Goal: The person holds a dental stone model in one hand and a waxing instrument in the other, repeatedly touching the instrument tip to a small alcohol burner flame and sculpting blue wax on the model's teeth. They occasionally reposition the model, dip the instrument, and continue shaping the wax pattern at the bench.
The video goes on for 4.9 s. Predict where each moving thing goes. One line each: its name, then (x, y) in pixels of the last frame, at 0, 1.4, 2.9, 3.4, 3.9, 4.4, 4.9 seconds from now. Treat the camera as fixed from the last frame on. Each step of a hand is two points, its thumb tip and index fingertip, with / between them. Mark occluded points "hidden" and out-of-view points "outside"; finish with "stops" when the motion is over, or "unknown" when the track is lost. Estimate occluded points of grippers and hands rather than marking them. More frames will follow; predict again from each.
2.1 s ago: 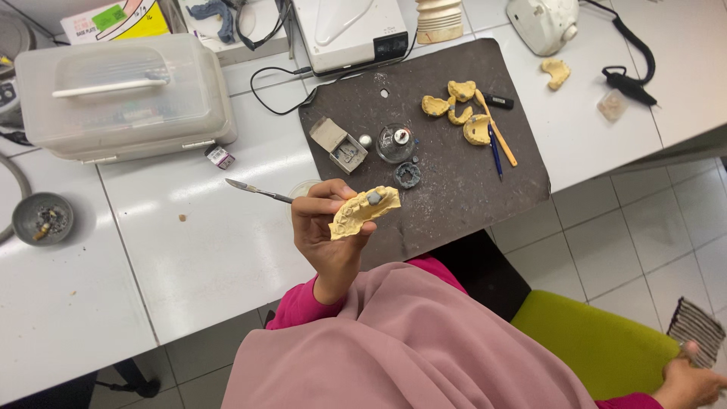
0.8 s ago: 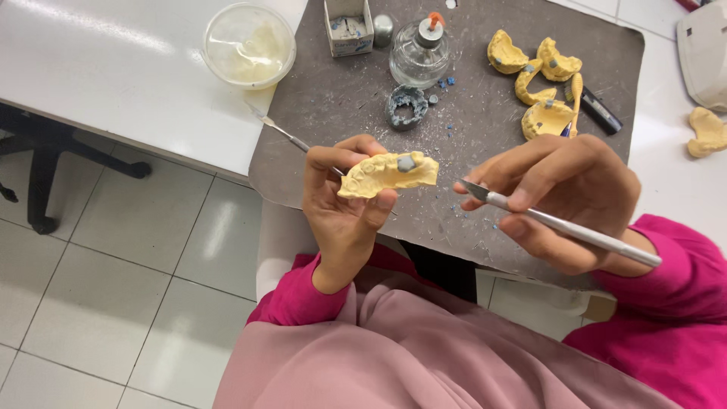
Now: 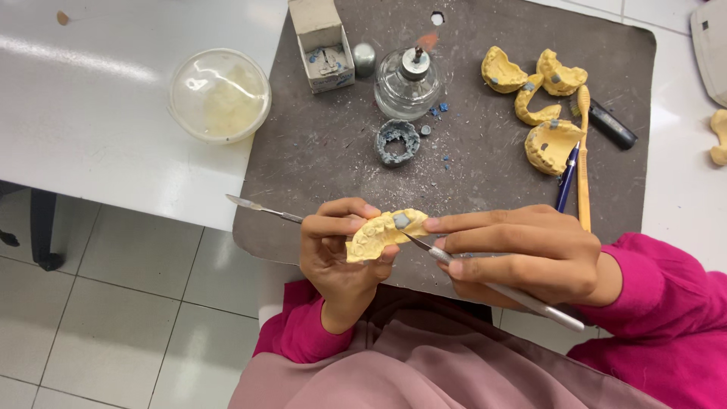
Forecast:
double-ended steel wax spatula: (299, 220) (304, 210) stops
silver-handled craft scalpel: (494, 283) (475, 262) (476, 263) (481, 266) (483, 267) (481, 267) (485, 263)
left hand: (397, 249)/(355, 223) (393, 236)/(358, 211) stops
right hand: (450, 274)/(457, 261) (434, 256)/(434, 245) (439, 255)/(437, 245) (438, 258)/(442, 248) (436, 259)/(444, 250) (436, 257)/(439, 248) (440, 253)/(450, 248)

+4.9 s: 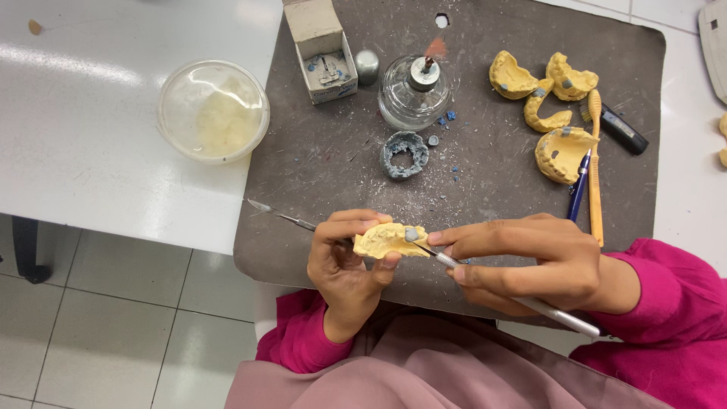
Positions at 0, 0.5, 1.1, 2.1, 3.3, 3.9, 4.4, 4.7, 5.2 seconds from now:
yellow partial dental model with blue wax tooth: (390, 240) (392, 239) (392, 237) (393, 237) (390, 235) (475, 281) (476, 287) (397, 227) (395, 211)
double-ended steel wax spatula: (311, 227) (320, 213) (325, 209) (328, 207) (326, 206) (427, 238) (546, 142) (529, 88) (520, 82)
silver-handled craft scalpel: (507, 289) (509, 288) (509, 288) (513, 287) (513, 206) (469, 198) stops
left hand: (399, 253)/(366, 224) (395, 251)/(369, 221) (394, 245)/(374, 220) (392, 243)/(378, 217) (391, 241)/(374, 213) (465, 281)/(468, 242) (462, 290)/(471, 252) (391, 235)/(389, 200) (382, 214)/(383, 185)
right hand: (455, 275)/(467, 271) (457, 274)/(462, 267) (458, 274)/(461, 268) (463, 274)/(462, 270) (490, 242)/(524, 217) (438, 240)/(419, 213) (487, 130)/(491, 114) (518, 85)/(502, 66) (512, 80)/(500, 71)

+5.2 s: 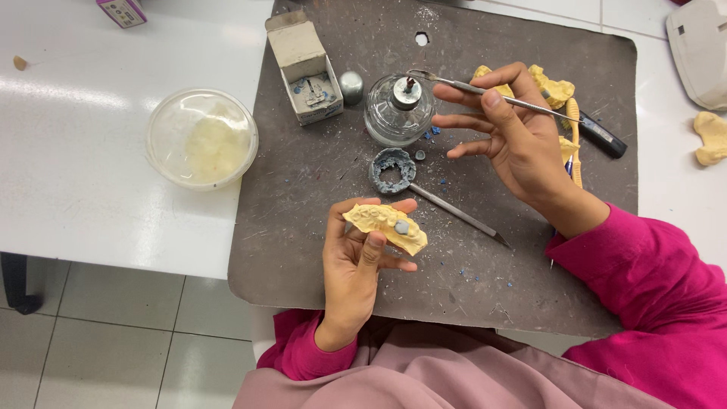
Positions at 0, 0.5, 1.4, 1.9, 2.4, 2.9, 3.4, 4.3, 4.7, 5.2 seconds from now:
yellow partial dental model with blue wax tooth: (386, 226) (372, 223) (365, 219) (368, 221) (366, 221) (376, 220) (384, 225) (390, 228) stops
double-ended steel wax spatula: (500, 97) (497, 97) (477, 117) (467, 123) (468, 123) (487, 85) (487, 135) (553, 198) (554, 208) (552, 211)
left hand: (374, 230)/(373, 201) (362, 227)/(361, 194) (357, 229)/(357, 198) (361, 229)/(361, 199) (358, 228)/(360, 198) (369, 228)/(365, 198) (385, 240)/(367, 210) (398, 242)/(375, 215) stops
right hand: (492, 94)/(480, 86) (490, 93)/(477, 87) (468, 116)/(478, 108) (457, 122)/(464, 117) (466, 116)/(473, 111) (499, 83)/(488, 83) (489, 135)/(487, 134) (480, 204)/(509, 183) (475, 212)/(504, 192) (470, 214)/(503, 196)

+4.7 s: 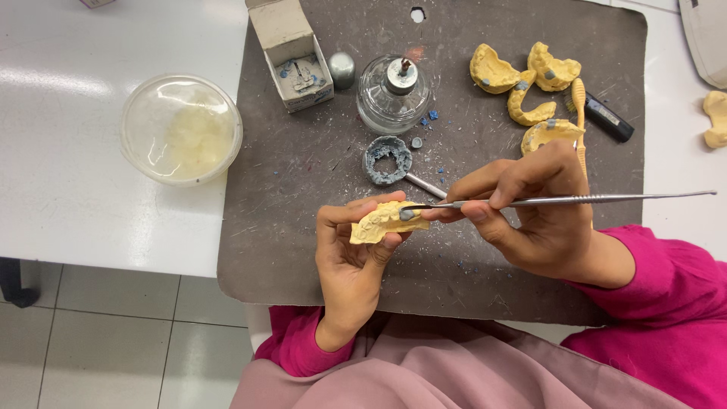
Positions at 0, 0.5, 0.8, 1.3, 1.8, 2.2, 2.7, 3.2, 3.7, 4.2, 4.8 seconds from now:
double-ended steel wax spatula: (559, 200) (557, 203) (557, 204) (558, 209) (559, 210) (557, 212) (557, 218) stops
right hand: (475, 204)/(506, 183) (470, 206)/(504, 187) (471, 207)/(504, 185) (473, 209)/(504, 189) (473, 210)/(504, 190) (471, 214)/(501, 195) (470, 218)/(505, 196) (472, 218)/(503, 195) stops

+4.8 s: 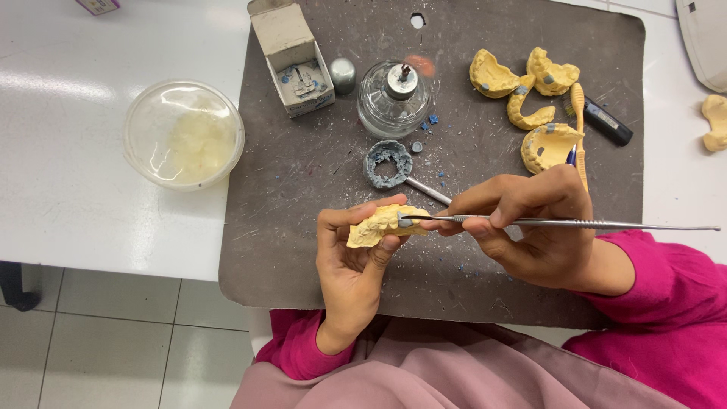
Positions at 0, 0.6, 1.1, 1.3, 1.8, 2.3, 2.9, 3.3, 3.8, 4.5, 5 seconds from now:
yellow partial dental model with blue wax tooth: (386, 225) (383, 232) (380, 230) (380, 230) (379, 231) (379, 230) (383, 233) (383, 233) (382, 234) (383, 238) (382, 241)
double-ended steel wax spatula: (560, 223) (559, 224) (552, 230) (552, 238) (548, 246) (551, 252) (549, 276) (546, 283) (544, 292) (545, 296) (549, 296)
left hand: (393, 238)/(370, 211) (388, 242)/(371, 221) (387, 240)/(370, 216) (386, 242)/(370, 217) (386, 240)/(368, 219) (386, 238)/(369, 219) (388, 244)/(374, 229) (387, 243)/(374, 227) (389, 242)/(373, 225) (396, 248)/(373, 228) (399, 251)/(373, 230)
right hand: (477, 221)/(508, 198) (477, 222)/(511, 201) (472, 229)/(503, 207) (466, 237)/(492, 229) (463, 246)/(487, 244) (467, 249)/(499, 240) (458, 253)/(505, 259) (456, 257)/(501, 258) (456, 261)/(494, 262) (457, 263)/(491, 265) (460, 265)/(500, 271)

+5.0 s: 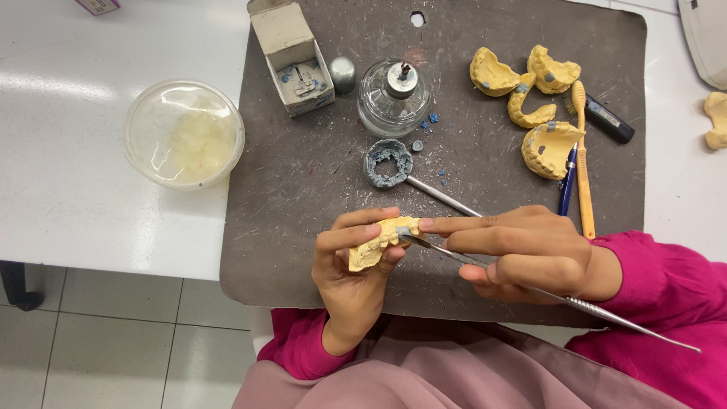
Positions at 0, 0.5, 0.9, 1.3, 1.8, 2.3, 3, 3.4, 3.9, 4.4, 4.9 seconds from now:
yellow partial dental model with blue wax tooth: (383, 240) (387, 244) (387, 245) (376, 239) (376, 244) (378, 249) (377, 251) (378, 253) (378, 256) stops
double-ended steel wax spatula: (550, 294) (561, 293) (566, 275) (549, 277) (505, 306) (500, 301) (491, 298) (486, 294) (483, 291) (477, 289) (476, 290)
left hand: (399, 250)/(374, 229) (403, 251)/(375, 240) (401, 253)/(378, 245) (390, 250)/(366, 218) (397, 262)/(367, 226) (400, 262)/(365, 230) (405, 263)/(366, 237) (407, 262)/(364, 240) (410, 266)/(364, 242) (409, 267)/(365, 245) (411, 267)/(366, 249)
right hand: (460, 264)/(501, 269) (473, 266)/(522, 272) (479, 258)/(519, 258) (474, 261)/(509, 255) (441, 267)/(491, 279) (438, 266)/(493, 281) (437, 260)/(476, 281) (436, 260)/(475, 282) (436, 265)/(475, 280) stops

